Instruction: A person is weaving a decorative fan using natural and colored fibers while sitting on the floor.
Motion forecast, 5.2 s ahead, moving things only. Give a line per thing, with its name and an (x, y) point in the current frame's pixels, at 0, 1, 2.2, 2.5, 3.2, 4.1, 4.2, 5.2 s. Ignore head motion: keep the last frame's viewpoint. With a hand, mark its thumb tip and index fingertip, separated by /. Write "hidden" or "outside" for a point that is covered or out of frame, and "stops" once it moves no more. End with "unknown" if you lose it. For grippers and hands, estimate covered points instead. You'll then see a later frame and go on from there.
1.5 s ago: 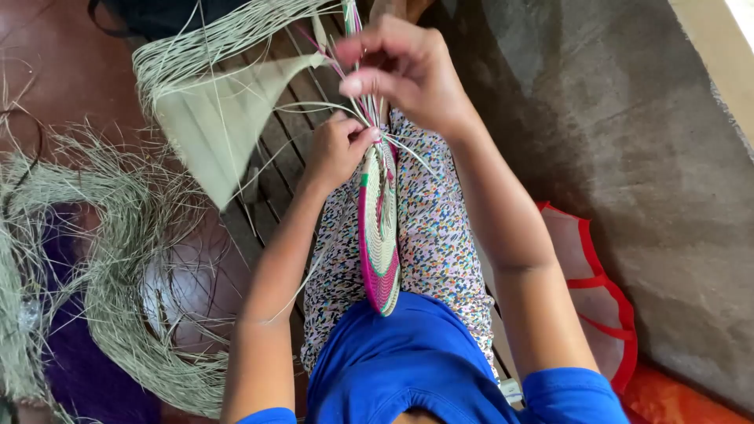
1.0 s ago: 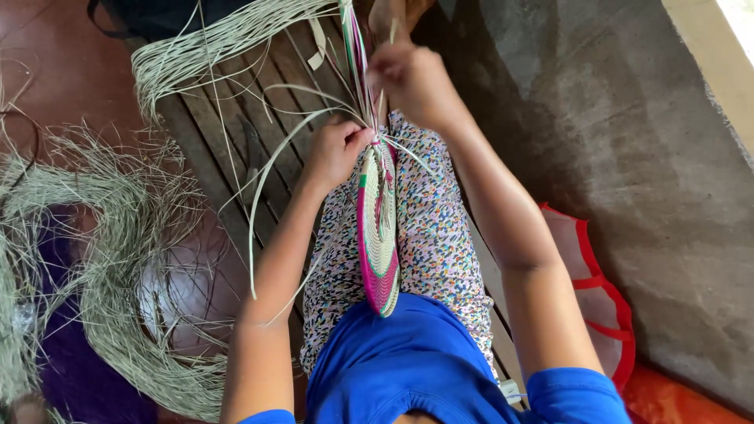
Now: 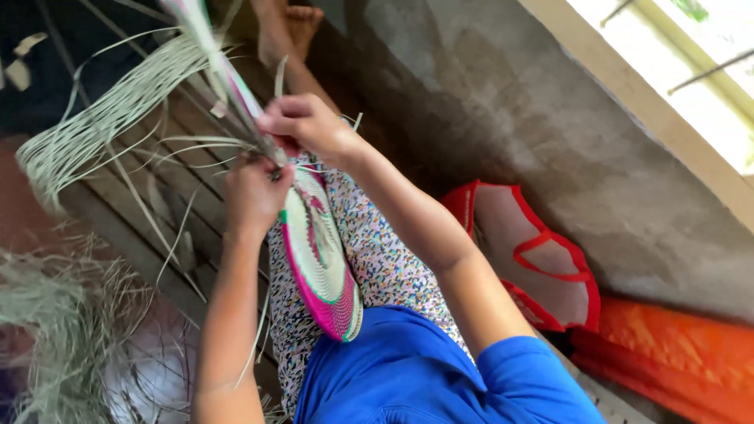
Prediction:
round woven fan with pink and green stripes: (310, 233) (319, 238) (312, 242) (312, 243) (341, 260) (329, 234) (329, 234) (320, 241)
left hand: (293, 166)/(277, 171) (285, 175)/(282, 184) (297, 168)/(280, 186) (312, 184)/(282, 186) (288, 191)/(278, 198) (312, 163)/(297, 171) (307, 165)/(297, 172) (302, 169)/(291, 178)
right hand: (258, 122)/(268, 131) (302, 207)/(316, 172) (309, 186)/(315, 174) (322, 138)/(316, 140) (302, 206)/(310, 170) (317, 156)/(307, 141) (300, 130)/(291, 110) (294, 165)/(286, 159)

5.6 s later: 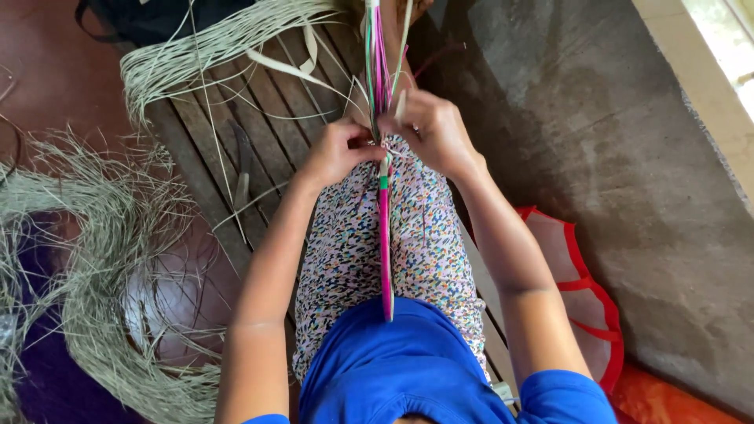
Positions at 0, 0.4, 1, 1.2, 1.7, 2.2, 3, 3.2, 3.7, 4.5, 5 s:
round woven fan with pink and green stripes: (384, 216) (379, 216) (371, 215) (370, 216) (373, 218) (355, 223) (380, 214) (388, 215) (383, 216) (377, 213) (391, 195)
left hand: (390, 156)/(366, 155) (370, 138)/(365, 141) (365, 136)/(347, 145) (363, 136)/(347, 143) (370, 150)/(361, 138) (341, 147)/(318, 163) (383, 144)/(369, 147) (388, 150)/(383, 149) (385, 144)/(369, 149) (382, 132)/(359, 152) (365, 111)/(343, 130)
right hand: (389, 128)/(387, 128) (389, 97)/(397, 89) (374, 152)/(374, 147) (368, 152)/(373, 137) (386, 95)/(379, 100) (347, 191)/(345, 154) (388, 126)/(410, 102) (402, 86)/(406, 80) (387, 185)/(407, 182) (389, 163)/(401, 173) (477, 217)/(483, 205)

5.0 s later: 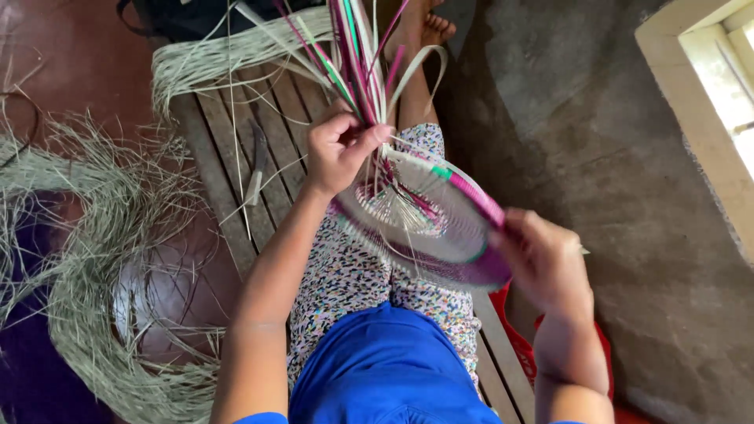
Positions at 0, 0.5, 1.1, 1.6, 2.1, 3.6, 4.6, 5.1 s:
round woven fan with pink and green stripes: (409, 208) (384, 222) (390, 227) (382, 228) (383, 228) (405, 230) (409, 233) (403, 230)
left hand: (393, 127)/(368, 143) (400, 153)/(383, 154) (397, 153)/(375, 159) (391, 151)/(369, 159) (388, 159)/(370, 159) (411, 163)/(400, 181) (412, 169)/(413, 168) (415, 159)/(401, 172)
right hand: (491, 237)/(497, 227) (362, 293)/(385, 272) (416, 131)/(412, 142) (399, 229)/(404, 236) (411, 116)/(407, 123) (464, 146)/(462, 135) (442, 132)/(454, 87) (387, 251)/(388, 256)

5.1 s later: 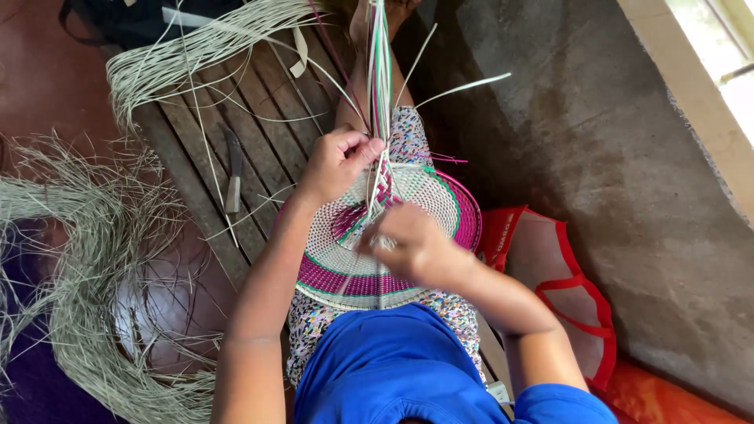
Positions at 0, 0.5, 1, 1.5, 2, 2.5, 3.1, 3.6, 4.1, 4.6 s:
round woven fan with pink and green stripes: (377, 221) (384, 227) (385, 224) (383, 224) (419, 202) (392, 225) (380, 226) stops
left hand: (383, 145)/(371, 160) (394, 149)/(371, 154) (398, 153)/(374, 158) (390, 146)/(365, 155) (374, 131)/(355, 142) (369, 137)/(372, 137) (367, 146)/(362, 148) (374, 141)/(354, 151) (377, 138)/(354, 150) (374, 133)/(347, 153)
right hand: (359, 247)/(362, 251) (395, 178)/(387, 174) (392, 118)/(407, 91) (393, 241)/(404, 241) (456, 263)/(460, 238) (382, 298)/(397, 254) (360, 301)/(385, 245) (371, 157)/(376, 122) (386, 142)/(388, 126) (374, 168)/(390, 168)

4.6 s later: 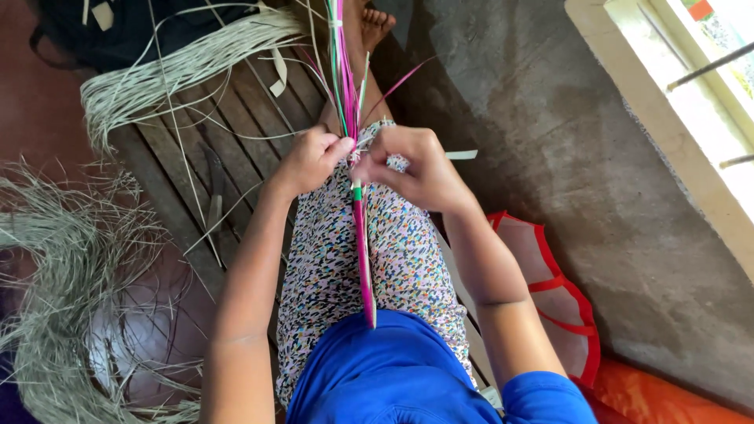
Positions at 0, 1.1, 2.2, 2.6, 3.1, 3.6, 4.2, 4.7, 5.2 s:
round woven fan with pink and green stripes: (362, 228) (324, 248) (367, 230) (359, 230) (363, 233) (360, 233) (371, 238) (397, 252) (394, 271)
left hand: (354, 143)/(329, 165) (318, 170)/(290, 178) (368, 168)/(363, 169) (358, 163)/(354, 174) (370, 178)/(353, 178) (363, 159)/(337, 177) (384, 179)/(348, 180) (367, 184)/(344, 190) (362, 191)/(337, 201)
right hand: (353, 174)/(369, 173) (313, 214)/(321, 171) (360, 141)/(367, 116) (353, 196)/(366, 201) (375, 175)/(373, 185) (371, 192)/(395, 208) (429, 143)/(424, 154) (357, 202)/(346, 168) (352, 205)/(349, 162)

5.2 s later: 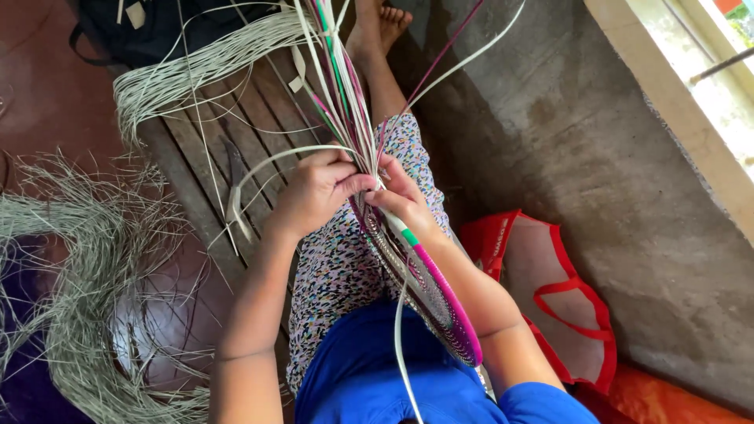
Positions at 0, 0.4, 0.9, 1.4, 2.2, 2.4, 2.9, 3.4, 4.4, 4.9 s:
round woven fan with pink and green stripes: (409, 265) (363, 237) (364, 226) (365, 226) (366, 224) (365, 224) (365, 222) (364, 224) (360, 223) (356, 227)
left hand: (380, 183)/(355, 192) (365, 148)/(345, 170) (365, 147)/(351, 160) (359, 146)/(351, 161) (361, 145)/(351, 158) (360, 147)/(354, 154) (362, 148)/(344, 166) (362, 161)/(343, 165) (344, 147)/(333, 160) (345, 150)/(336, 155)
right hand: (368, 197)/(367, 154) (349, 154)/(364, 117) (353, 142)/(354, 122) (373, 104)/(380, 110) (358, 132)/(350, 95) (368, 120)/(369, 97) (374, 215)/(382, 213) (360, 145)/(362, 155) (372, 126)/(379, 120) (361, 162)/(363, 165)

